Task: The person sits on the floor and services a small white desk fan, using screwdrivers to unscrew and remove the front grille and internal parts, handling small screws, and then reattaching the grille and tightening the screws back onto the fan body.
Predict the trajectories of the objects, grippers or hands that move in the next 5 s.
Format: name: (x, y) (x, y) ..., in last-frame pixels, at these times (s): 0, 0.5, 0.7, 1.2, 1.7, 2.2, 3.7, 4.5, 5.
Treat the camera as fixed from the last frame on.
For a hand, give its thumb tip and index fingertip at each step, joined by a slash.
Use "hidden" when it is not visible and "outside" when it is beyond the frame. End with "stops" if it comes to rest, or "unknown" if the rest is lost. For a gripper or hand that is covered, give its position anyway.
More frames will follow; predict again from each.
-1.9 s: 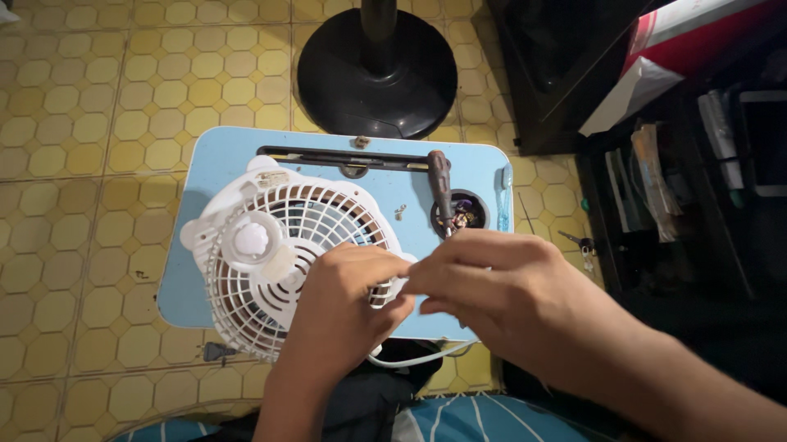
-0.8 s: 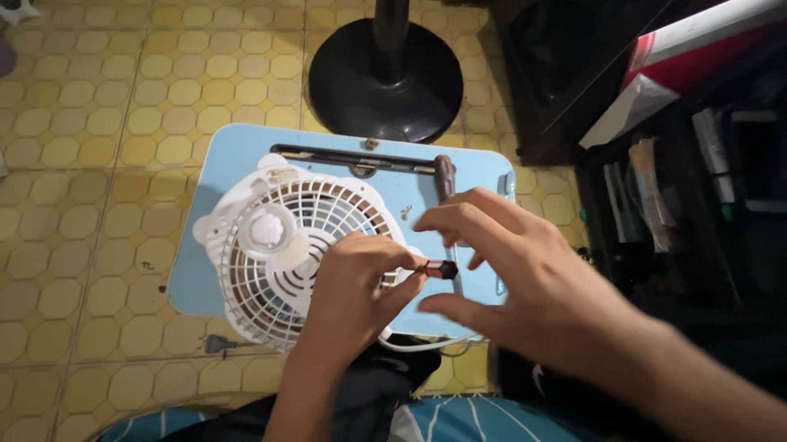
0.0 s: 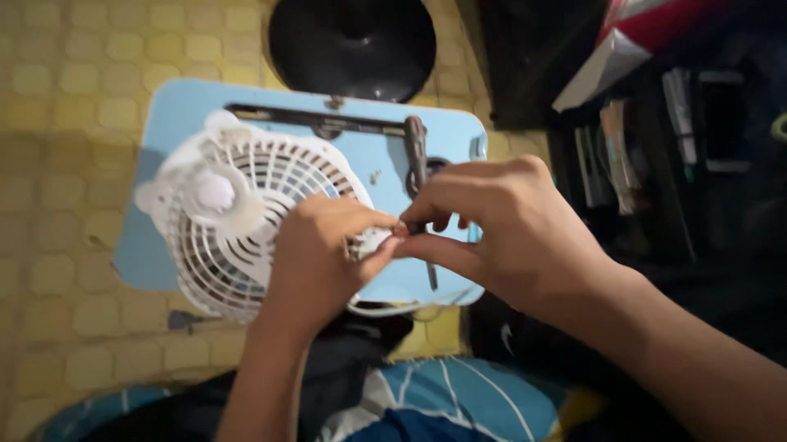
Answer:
orange-handled screwdriver with black cap: (411, 228) (410, 228) (410, 219) (425, 234) (430, 235) (427, 237) (409, 231) (394, 225) (397, 224)
right hand: (403, 257)/(416, 227) (425, 251)/(410, 218) (403, 238)/(428, 209) (435, 252)/(415, 225) (445, 267)/(426, 235) (435, 259)/(417, 229) (409, 248)/(418, 226) (407, 249)/(387, 218) (402, 248)/(379, 213)

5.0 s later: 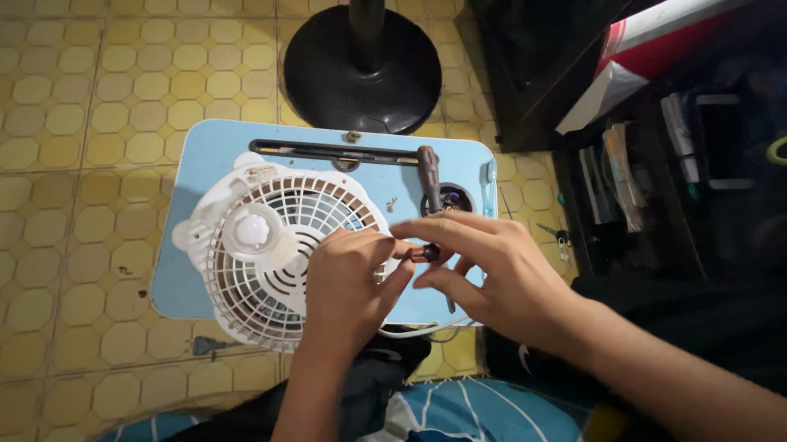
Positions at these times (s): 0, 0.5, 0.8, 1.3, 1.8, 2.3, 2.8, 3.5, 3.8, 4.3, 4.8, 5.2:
orange-handled screwdriver with black cap: (421, 254) (465, 191) (459, 189) (455, 188) (412, 185) (406, 215) (403, 217) (408, 209) (406, 209) (427, 180) (438, 160) (443, 169)
left hand: (415, 267)/(408, 253) (412, 261)/(413, 237) (375, 246)/(361, 214) (321, 255)/(292, 197) (336, 286)/(325, 220) (338, 288)/(331, 222) (340, 292)/(332, 227) (342, 295)/(332, 229) (344, 293)/(336, 229) (346, 281)/(332, 223) (349, 253)/(328, 215) (350, 256)/(334, 211)
right hand: (427, 278)/(405, 246) (468, 191)/(449, 167) (418, 169)/(408, 163) (402, 197)/(394, 202) (384, 202)/(385, 194) (379, 225)/(377, 221) (378, 227)/(373, 217) (378, 222)/(378, 212) (376, 222)/(378, 212) (403, 180)/(396, 185) (419, 155)/(405, 166) (424, 167)/(410, 174)

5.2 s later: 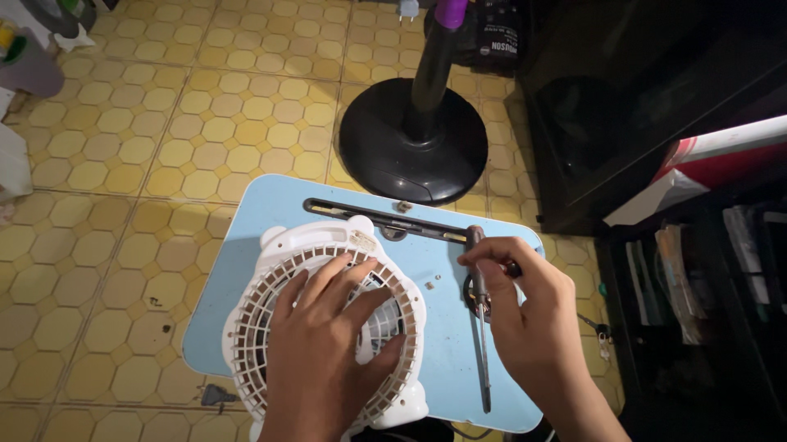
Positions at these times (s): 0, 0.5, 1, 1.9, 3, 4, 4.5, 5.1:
small white desk fan: (325, 329) (326, 329) (327, 326) (334, 324) (347, 322) (350, 332) (344, 334) (343, 334)
orange-handled screwdriver with black cap: (504, 266) (515, 270) (508, 275) (483, 285) (460, 274) (468, 265) (462, 269) (469, 269)
left hand: (394, 342)/(385, 292) (395, 341)/(390, 295) (395, 341)/(392, 288) (399, 338)/(395, 290) (431, 296)/(425, 276) (447, 288)/(440, 286) stops
right hand: (485, 262)/(467, 264) (492, 263)/(473, 271) (491, 269)/(473, 276) (464, 286)/(462, 289) (435, 273)/(474, 291) (481, 274)/(481, 254) (466, 285)/(474, 259) (458, 286)/(488, 260)

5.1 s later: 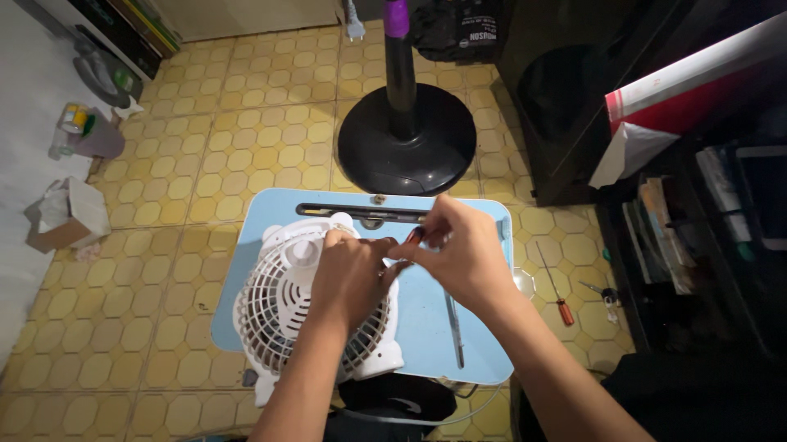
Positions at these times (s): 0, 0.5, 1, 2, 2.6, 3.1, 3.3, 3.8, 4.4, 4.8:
small white desk fan: (317, 304) (318, 304) (322, 303) (315, 307) (316, 306) (322, 301) (320, 301) (305, 320) (330, 298) (337, 298)
orange-handled screwdriver with black cap: (413, 239) (403, 235) (398, 220) (405, 231) (425, 229) (422, 222) (421, 225) (431, 226) (409, 211) (372, 215)
left hand: (405, 261)/(396, 258) (398, 258)/(395, 251) (396, 254)/(390, 246) (400, 253)/(393, 249) (401, 249)/(399, 254) (413, 249)/(400, 250) (411, 249)/(401, 246) (365, 238)/(362, 236) (255, 255)/(235, 262) (261, 259)/(265, 268)
right hand: (395, 252)/(421, 229) (397, 251)/(393, 214) (398, 242)/(399, 220) (403, 230)/(414, 224) (415, 219)/(445, 224) (411, 212)/(448, 228) (409, 214)/(446, 222) (419, 221)/(446, 219) (394, 213)/(406, 215) (358, 223)/(371, 228)

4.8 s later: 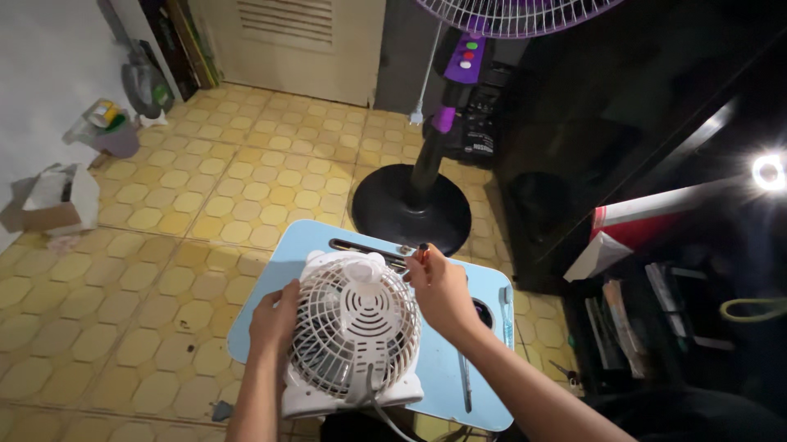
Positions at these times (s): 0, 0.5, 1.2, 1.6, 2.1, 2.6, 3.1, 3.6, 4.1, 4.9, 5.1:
small white desk fan: (353, 331) (355, 333) (365, 274) (350, 277) (289, 291) (273, 293) (301, 300) (344, 312) (377, 325) stops
orange-handled screwdriver with black cap: (422, 255) (420, 257) (472, 242) (448, 270) (522, 195) (406, 287) (398, 289) (449, 264) (403, 308) (408, 291) (404, 291)
left hand: (297, 278)/(285, 291) (292, 289)/(293, 301) (300, 272)/(297, 256) (266, 270)/(283, 262) (224, 275)/(230, 268) (187, 278)/(202, 275) (215, 282)/(229, 272) (267, 294)/(280, 300) (315, 311)/(318, 322) (376, 315)/(376, 306) (371, 316)/(370, 307)
right hand: (411, 259)/(416, 267) (411, 267)/(416, 265) (454, 233)/(446, 237) (430, 260)/(423, 259) (493, 207)/(488, 212) (404, 310)/(414, 300) (405, 306)/(410, 302) (440, 288)/(442, 283) (393, 330)/(400, 312) (383, 311)/(380, 315) (382, 310)/(377, 316)

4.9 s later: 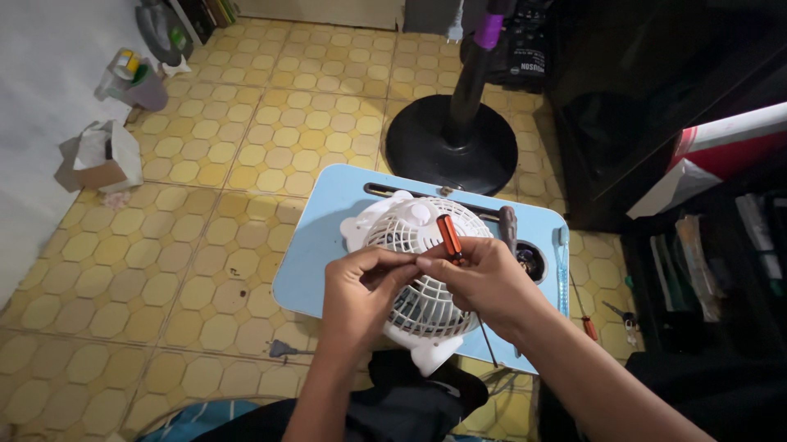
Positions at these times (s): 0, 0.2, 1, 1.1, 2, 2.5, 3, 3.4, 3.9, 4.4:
small white desk fan: (416, 276) (416, 276) (417, 281) (417, 281) (420, 280) (417, 281) (422, 283) (430, 283) stops
orange-handled screwdriver with black cap: (450, 239) (446, 239) (437, 243) (436, 242) (437, 233) (432, 242) (432, 249) (431, 255) stops
left hand: (416, 266)/(416, 257) (410, 268)/(410, 258) (356, 287)/(351, 281) (356, 289)/(351, 282) (353, 286)/(352, 280) (361, 307)/(356, 302) (364, 327)/(361, 320) (370, 338)/(368, 329) (368, 340)/(361, 334) (367, 345)/(357, 336)
right hand: (424, 261)/(420, 266) (423, 260)/(418, 266) (417, 274)/(426, 224) (419, 273)/(425, 223) (424, 266)/(421, 219) (430, 280)/(416, 227) (427, 290)/(417, 233) (426, 297)/(414, 239) stops

